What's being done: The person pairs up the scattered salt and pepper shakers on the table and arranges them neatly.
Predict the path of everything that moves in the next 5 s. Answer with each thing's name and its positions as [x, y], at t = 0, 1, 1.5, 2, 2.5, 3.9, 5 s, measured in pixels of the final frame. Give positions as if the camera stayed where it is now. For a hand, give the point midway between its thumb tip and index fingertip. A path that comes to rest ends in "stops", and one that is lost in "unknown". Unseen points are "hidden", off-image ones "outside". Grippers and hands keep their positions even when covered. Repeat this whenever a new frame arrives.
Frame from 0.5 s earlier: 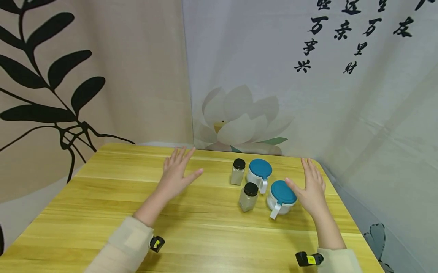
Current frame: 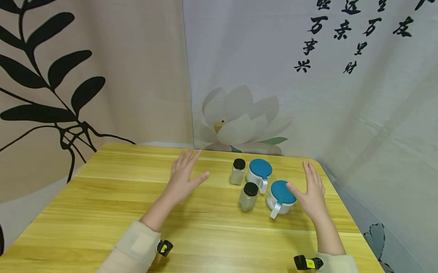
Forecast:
right hand: [292, 172] [294, 181] [293, 185] [291, 189] [290, 190] [285, 192] [283, 193]

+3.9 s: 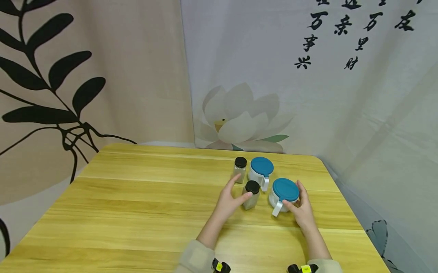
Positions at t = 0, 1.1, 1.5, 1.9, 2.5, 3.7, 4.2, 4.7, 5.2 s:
left hand: [241, 182] [250, 185] [251, 184] [251, 184] [252, 185] [253, 186] [252, 188] [247, 188] [242, 186]

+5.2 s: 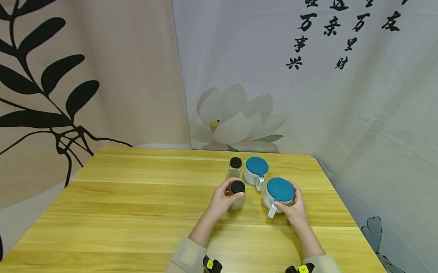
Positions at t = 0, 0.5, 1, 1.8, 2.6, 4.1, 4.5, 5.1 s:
glass shaker with black cap: [237, 196] [233, 195] [228, 197] [220, 198] [210, 201] [188, 201] [183, 200] [174, 200]
white seasoning jar with blue lid: [279, 196] [276, 196] [272, 197] [264, 200] [254, 201] [233, 202] [226, 201] [217, 201]
left hand: [237, 186] [233, 186] [228, 187] [220, 189] [209, 193] [187, 194] [182, 194] [172, 192]
right hand: [278, 191] [275, 191] [271, 192] [263, 195] [252, 197] [230, 198] [223, 196] [214, 196]

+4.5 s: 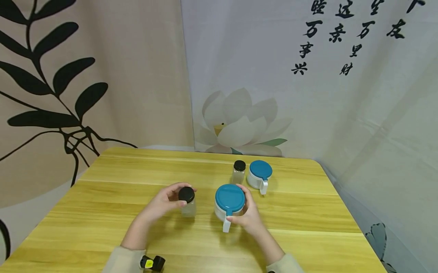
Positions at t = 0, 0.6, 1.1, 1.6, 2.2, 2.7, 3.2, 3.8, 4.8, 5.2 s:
glass shaker with black cap: [188, 202] [179, 201] [174, 201] [169, 201] [164, 203] [162, 204] stops
white seasoning jar with blue lid: [230, 203] [221, 203] [215, 202] [210, 202] [203, 203] [198, 205] [195, 206] [192, 208] [190, 211] [190, 212]
left hand: [187, 195] [177, 194] [171, 194] [166, 193] [161, 194] [159, 196] stops
right hand: [227, 199] [219, 198] [213, 197] [207, 197] [201, 198] [194, 200] [191, 202] [190, 204] [188, 207] [187, 207]

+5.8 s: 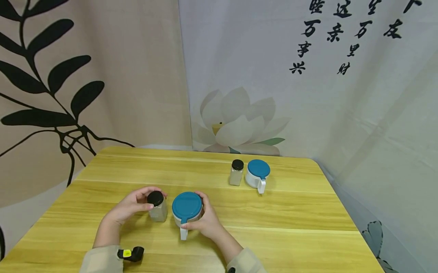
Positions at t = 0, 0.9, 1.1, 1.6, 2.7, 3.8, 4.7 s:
left hand: [155, 198] [155, 197] [155, 197] [154, 194] [150, 183] [156, 176] [169, 175]
right hand: [184, 206] [185, 205] [186, 206] [186, 204] [198, 192] [216, 181] [233, 174]

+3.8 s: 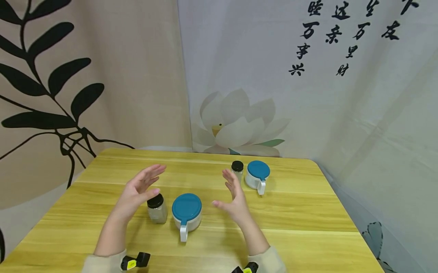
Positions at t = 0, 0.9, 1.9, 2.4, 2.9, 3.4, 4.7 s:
left hand: [156, 177] [170, 177] [188, 181] [198, 181] [207, 178] [213, 176] [227, 169]
right hand: [216, 183] [233, 176] [246, 174] [252, 176] [256, 178] [259, 177] [262, 172]

